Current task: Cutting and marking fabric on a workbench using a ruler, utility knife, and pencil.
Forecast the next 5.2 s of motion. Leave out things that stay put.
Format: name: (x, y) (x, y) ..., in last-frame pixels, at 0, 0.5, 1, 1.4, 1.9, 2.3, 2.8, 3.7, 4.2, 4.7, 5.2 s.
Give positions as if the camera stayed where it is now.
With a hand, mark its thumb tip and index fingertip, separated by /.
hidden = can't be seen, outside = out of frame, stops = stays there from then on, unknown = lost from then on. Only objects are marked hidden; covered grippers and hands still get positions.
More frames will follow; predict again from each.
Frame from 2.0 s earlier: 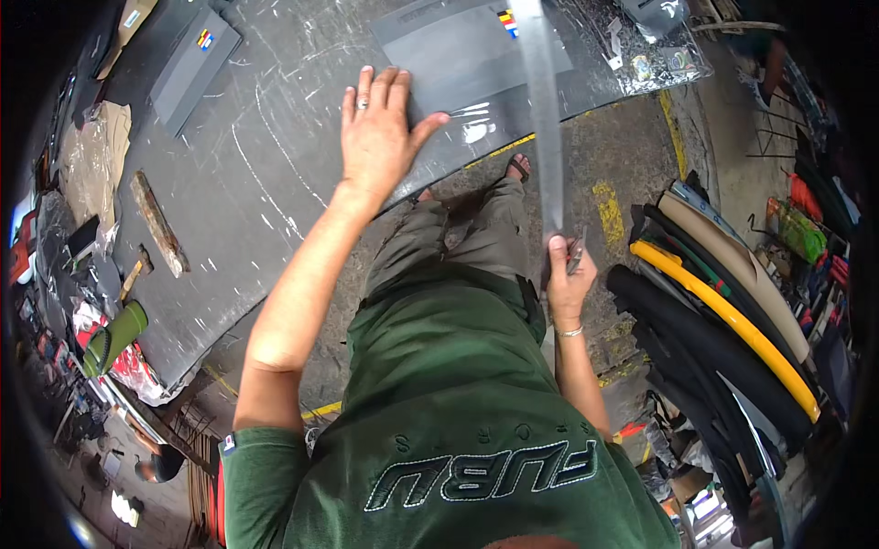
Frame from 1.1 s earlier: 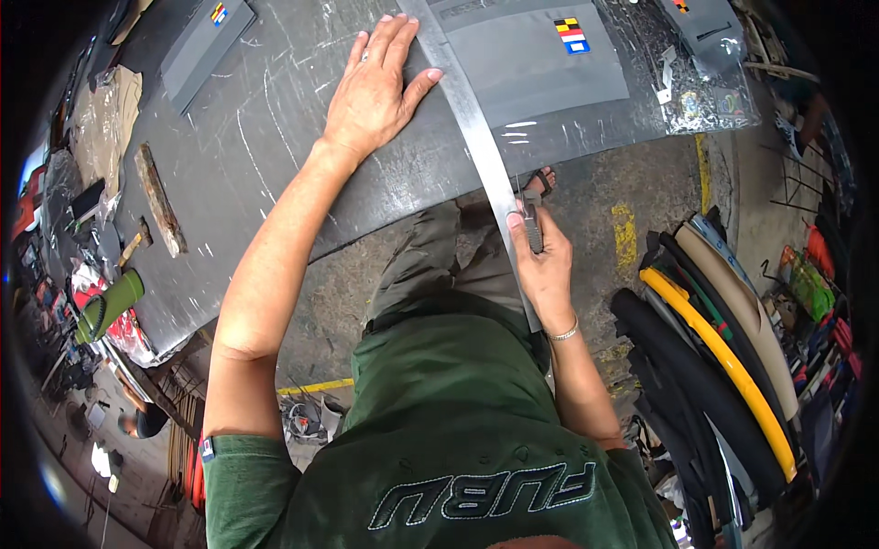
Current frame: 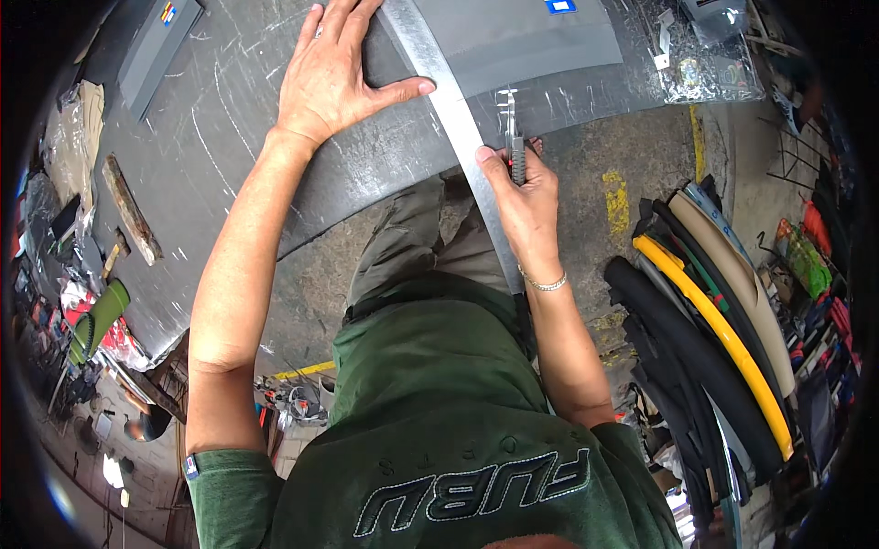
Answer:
long steel ruler: (457, 117) (458, 117) (455, 111) (448, 98) (449, 97) (449, 98) (448, 96) (457, 112) (457, 114) (451, 107) (457, 105)

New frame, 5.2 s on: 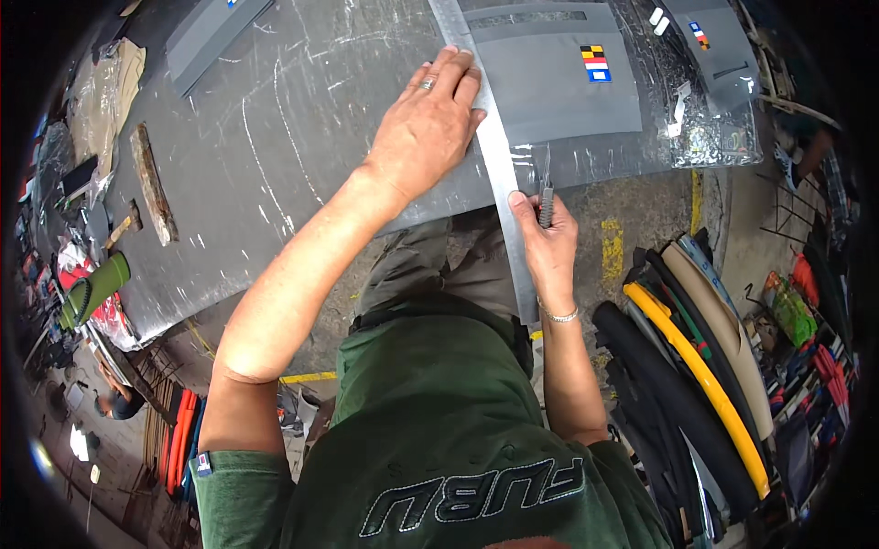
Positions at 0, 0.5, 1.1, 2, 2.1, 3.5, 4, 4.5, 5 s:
long steel ruler: (496, 148) (495, 152) (495, 157) (493, 149) (494, 149) (506, 167) (500, 167) (492, 167) (503, 169)
gray utility knife: (545, 203) (546, 202) (545, 203) (542, 197) (542, 197) (529, 170) (525, 168) (513, 162) (526, 169)
left hand: (492, 118)/(479, 70) (484, 112)/(478, 69) (481, 111)/(464, 47) (490, 127)/(459, 44) (491, 127)/(458, 44) (490, 133)/(467, 49) unknown
right hand: (519, 195)/(528, 212) (516, 193)/(523, 210) (513, 195)/(522, 215) (516, 192)/(522, 207) (517, 192)/(523, 206) (539, 200)/(539, 151) (537, 199)/(535, 150) (535, 202)/(531, 147) (542, 203)/(534, 149)

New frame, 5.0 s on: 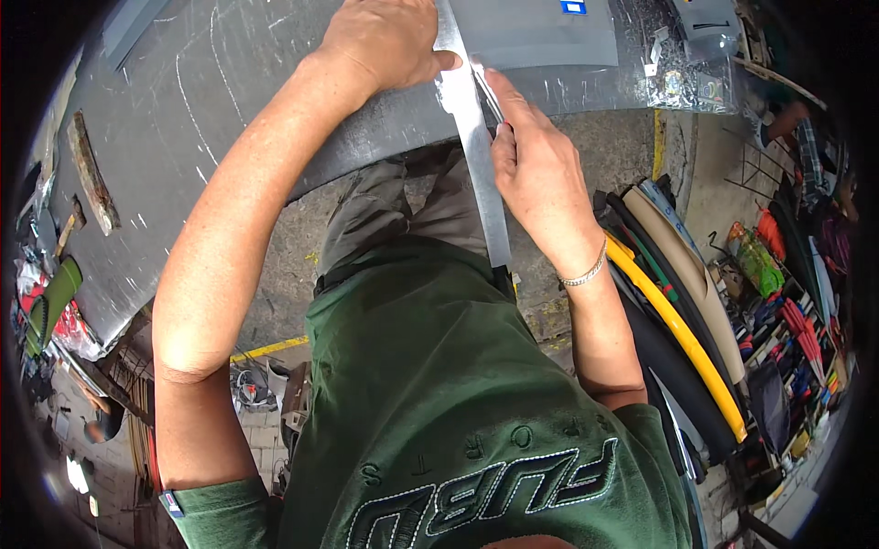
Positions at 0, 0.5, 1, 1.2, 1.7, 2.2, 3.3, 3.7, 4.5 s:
gray utility knife: (489, 96) (594, 145) (689, 41) (558, 30) (469, 36) (467, 35) (463, 38) (456, 33) (512, 30)
right hand: (508, 133)/(498, 75) (615, 106)/(598, 61) (667, 36)/(637, 32) outside outside outside outside outside outside

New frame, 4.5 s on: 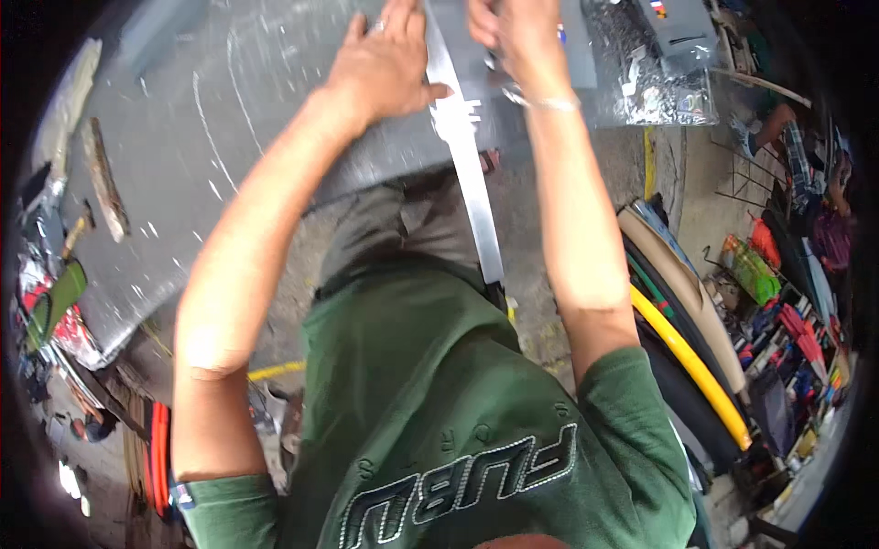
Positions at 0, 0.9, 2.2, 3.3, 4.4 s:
long steel ruler: (455, 121) (440, 113) (595, 108) (436, 126) (436, 126)
gray utility knife: (497, 66) hidden (570, 246) (480, 179) (492, 162)
gray fabric panel with flag patch: (467, 44) (487, 29) (478, 72) (494, 75) (494, 75)
left hand: (448, 86)/(425, 11) (557, 50)/(592, 52) (417, 81)/(390, 32) (410, 92)/(391, 7) (413, 80)/(384, 27)
right hand: outside (502, 209)/(513, 205) (548, 222)/(545, 230) (461, 171)/(480, 174) (458, 154)/(469, 165)

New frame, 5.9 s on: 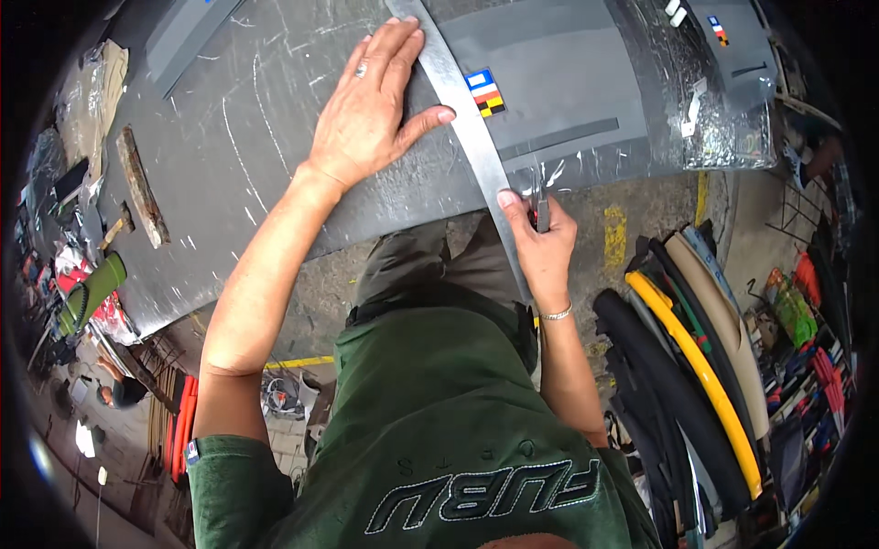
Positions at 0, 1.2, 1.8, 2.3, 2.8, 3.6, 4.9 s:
left hand: (458, 114)/(426, 33) (460, 121)/(433, 34) (463, 124)/(426, 30) (465, 121)/(423, 44) (465, 118)/(426, 41) (459, 121)/(442, 54) (451, 112)/(446, 55)

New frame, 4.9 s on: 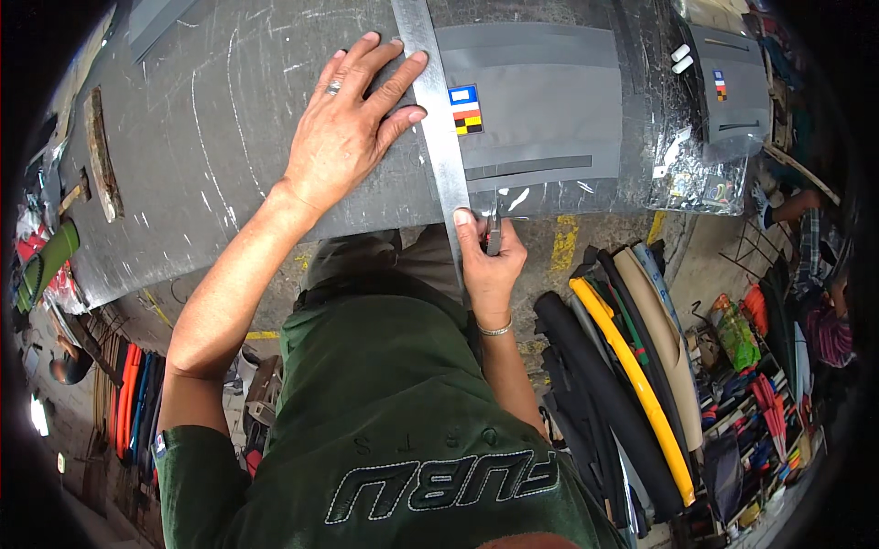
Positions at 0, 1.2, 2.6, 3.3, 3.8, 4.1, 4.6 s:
long steel ruler: (444, 145) (450, 144) (449, 161) stops
gray utility knife: (493, 232) (498, 200) (464, 88) (464, 87) (461, 82) stops
left hand: (424, 119)/(433, 60) (389, 92)/(427, 52) (450, 122)/(435, 54) stops
right hand: (463, 218)/(479, 235) (468, 196)/(481, 205) (479, 119)/(478, 63) (480, 120)/(476, 63) (480, 117)/(473, 59) (476, 113)/(471, 56) (479, 121)/(471, 61)

